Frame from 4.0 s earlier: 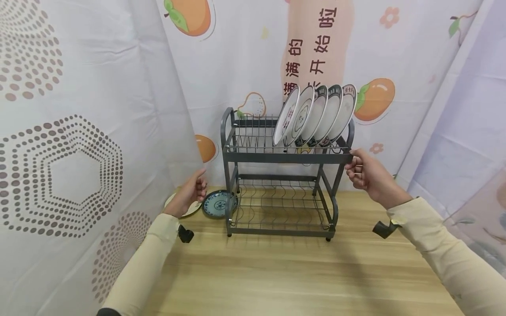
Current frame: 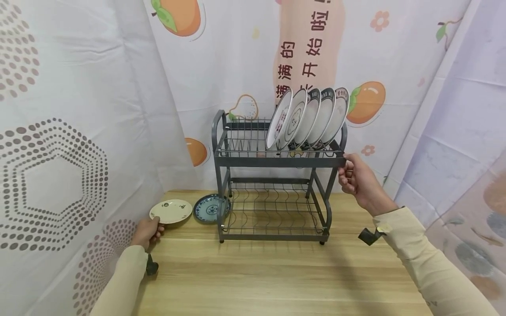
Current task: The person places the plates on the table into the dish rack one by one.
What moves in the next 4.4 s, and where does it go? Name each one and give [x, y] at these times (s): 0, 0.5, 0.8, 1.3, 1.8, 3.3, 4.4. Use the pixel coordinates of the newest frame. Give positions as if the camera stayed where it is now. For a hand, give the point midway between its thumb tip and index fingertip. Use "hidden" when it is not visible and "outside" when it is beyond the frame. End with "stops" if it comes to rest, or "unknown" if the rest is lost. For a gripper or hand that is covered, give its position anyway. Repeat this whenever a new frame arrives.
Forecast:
cream plate with small pictures: [171, 211] [168, 210] [169, 209] [171, 209] [176, 208] [197, 217] [227, 223]
left hand: [155, 227] [150, 225] [147, 224] [150, 225] [152, 224] [170, 229] [201, 230]

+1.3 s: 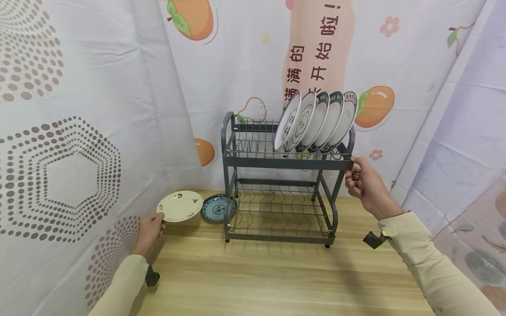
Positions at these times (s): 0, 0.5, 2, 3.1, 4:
cream plate with small pictures: [180, 206] [185, 206] [205, 215] [233, 222] [249, 229]
left hand: [159, 221] [161, 221] [179, 226] [209, 228] [223, 233]

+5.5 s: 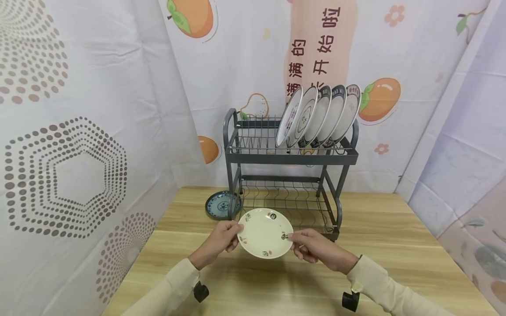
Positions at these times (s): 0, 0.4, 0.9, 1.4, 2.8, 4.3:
cream plate with small pictures: [265, 233] [269, 233] [274, 233] [277, 232] [279, 206] [281, 164]
left hand: [241, 234] [238, 230] [218, 178] [224, 160] stops
right hand: [289, 246] [291, 242] [297, 242] [301, 240] [310, 212] [317, 172]

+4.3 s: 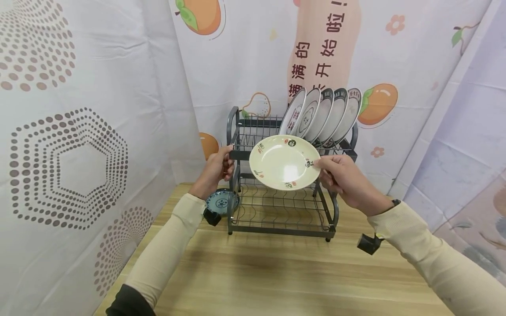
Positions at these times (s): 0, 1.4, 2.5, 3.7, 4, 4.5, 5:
cream plate with small pictures: [285, 162] [284, 120] [283, 107] [277, 128] [274, 127] [276, 122] [278, 120]
right hand: [320, 172] [311, 125] [304, 99] [277, 109] [279, 113] [281, 115] [293, 119]

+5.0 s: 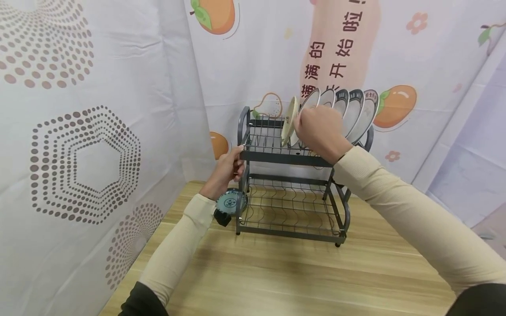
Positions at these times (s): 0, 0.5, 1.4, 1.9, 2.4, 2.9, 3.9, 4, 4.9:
left hand: [238, 156] [238, 156] [238, 156] [238, 156] [237, 157] [234, 161] [215, 199] [215, 201] [214, 209]
right hand: [305, 120] [329, 134] [373, 155] [376, 166] [370, 167] stops

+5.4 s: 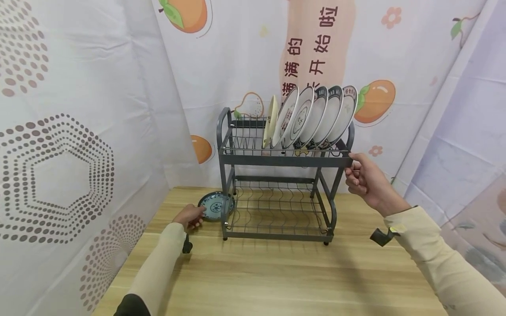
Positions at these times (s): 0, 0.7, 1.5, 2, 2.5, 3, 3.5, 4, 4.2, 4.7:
small blue patterned plate: [216, 205] [216, 205] [211, 207] [203, 206] [194, 206] [191, 207] [189, 208] [188, 210] [190, 210] [194, 213]
left hand: [201, 215] [199, 219] [194, 217] [190, 216] [180, 217] [172, 221] [170, 222] [167, 224] [168, 225] [171, 228]

